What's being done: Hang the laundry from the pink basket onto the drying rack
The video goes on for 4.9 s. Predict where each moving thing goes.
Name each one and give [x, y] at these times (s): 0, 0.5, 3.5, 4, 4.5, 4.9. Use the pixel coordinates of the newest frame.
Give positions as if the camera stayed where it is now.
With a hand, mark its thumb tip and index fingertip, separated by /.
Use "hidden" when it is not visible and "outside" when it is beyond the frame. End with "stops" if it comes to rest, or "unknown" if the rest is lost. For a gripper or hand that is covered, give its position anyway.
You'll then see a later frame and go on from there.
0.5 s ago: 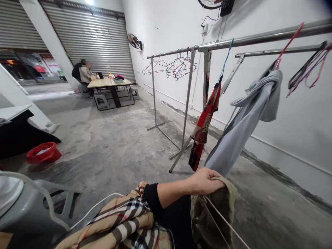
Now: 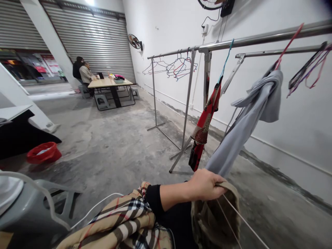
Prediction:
olive khaki shirt: [215, 218] [218, 227] [277, 246] [256, 203] [256, 202] [263, 222]
pale pink hanger: hidden outside [288, 216] [264, 165] [278, 188] [269, 181]
left hand: [225, 188]/[228, 186] [246, 231]/[246, 224] [226, 175]/[231, 172] [225, 154]/[228, 151] [233, 166]/[236, 163] [232, 167]/[234, 164]

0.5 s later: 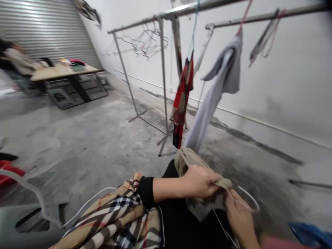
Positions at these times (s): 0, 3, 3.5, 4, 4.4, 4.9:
olive khaki shirt: [200, 190] [240, 189] [226, 164] [225, 163] [230, 176] [242, 178]
pale pink hanger: [226, 197] [246, 167] [231, 131] [240, 147] [234, 144] [268, 148]
left hand: [220, 186]/[220, 181] [203, 148]/[207, 144] [200, 129]/[202, 126] [207, 138]/[209, 136] [207, 139]/[208, 137] [202, 134]/[201, 132]

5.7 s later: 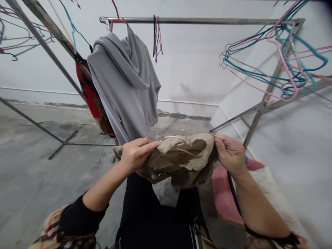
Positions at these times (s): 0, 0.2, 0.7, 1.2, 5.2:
olive khaki shirt: [174, 160] [172, 160] [175, 161] [170, 164] [169, 92]
pale pink hanger: [174, 142] [172, 137] [166, 135] [168, 143] hidden
white lace top: [270, 190] [270, 190] [270, 190] [270, 190] [275, 182]
left hand: [154, 146]/[159, 142] [152, 140]/[157, 137] [148, 135]/[151, 124] [155, 142]/[158, 139] [197, 162]/[194, 159]
right hand: [213, 140]/[206, 141] [205, 145]/[198, 140] [217, 149]/[213, 150] [215, 145]/[214, 151] [303, 161]/[301, 168]

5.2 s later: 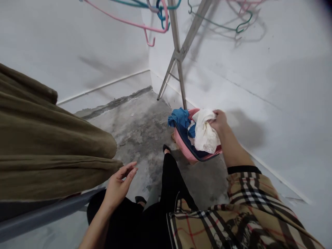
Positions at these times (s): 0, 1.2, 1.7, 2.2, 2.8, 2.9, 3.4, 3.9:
white lace top: [205, 131] hidden outside outside outside outside outside outside
pink hanger: [137, 15] [137, 15] [137, 15] [137, 15] [137, 15] [137, 15] outside hidden
left hand: [136, 170]/[136, 164] outside/[17, 220] [116, 238]/[89, 221] outside/[55, 239] [35, 227]/[43, 208] [22, 232]/[21, 219] [64, 248]/[67, 238] outside/[62, 245]

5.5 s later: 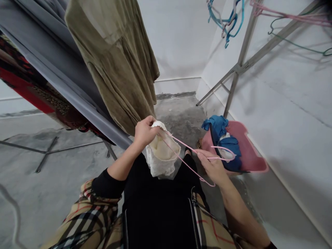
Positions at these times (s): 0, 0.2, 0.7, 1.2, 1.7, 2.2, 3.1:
white lace top: [162, 152] [167, 156] [172, 150] [162, 147] stops
pink hanger: [195, 158] [192, 156] [188, 144] [180, 131] [161, 126] [154, 126] [157, 131]
left hand: [157, 127]/[156, 127] [168, 139]/[167, 138] [170, 141]/[173, 134] [150, 130]/[156, 124] [133, 128]/[136, 123] [127, 131]/[130, 125] [135, 135]/[137, 132]
right hand: [195, 153]/[189, 152] [188, 150]/[182, 148] [188, 142]/[185, 145] unknown

